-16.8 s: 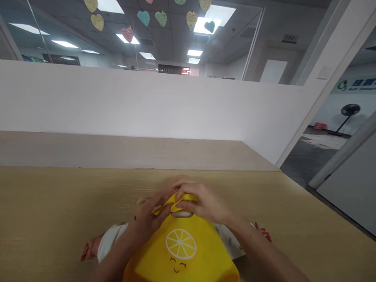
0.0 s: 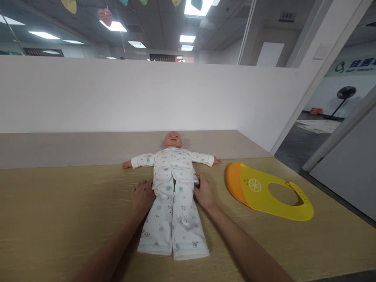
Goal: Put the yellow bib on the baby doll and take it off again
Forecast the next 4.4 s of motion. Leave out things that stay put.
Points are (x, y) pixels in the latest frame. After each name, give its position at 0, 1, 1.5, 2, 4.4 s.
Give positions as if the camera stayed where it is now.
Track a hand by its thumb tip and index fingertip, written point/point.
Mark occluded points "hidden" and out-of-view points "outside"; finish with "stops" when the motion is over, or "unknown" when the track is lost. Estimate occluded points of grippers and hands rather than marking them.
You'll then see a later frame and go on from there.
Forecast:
yellow bib with orange pocket: (266, 191) (266, 191) (266, 191) (266, 191) (252, 177)
left hand: (153, 188)/(153, 188) (152, 186)/(155, 185) (150, 187)/(153, 185) (147, 188)/(148, 188) (141, 191)/(146, 178)
right hand: (193, 184)/(193, 176) (196, 184)/(194, 176) (194, 185)/(193, 175) (199, 186)/(195, 177) (267, 177)/(264, 172)

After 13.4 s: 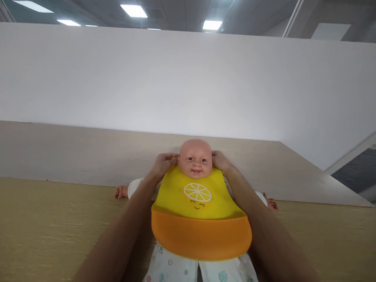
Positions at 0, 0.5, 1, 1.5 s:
yellow bib with orange pocket: (199, 208) (196, 205) (195, 200) (195, 198)
baby doll in white pajamas: (200, 262) (197, 256) (196, 249) (195, 245)
left hand: (182, 161)/(183, 158) (182, 161)/(183, 157) (178, 162)/(181, 161) (176, 164)/(180, 166)

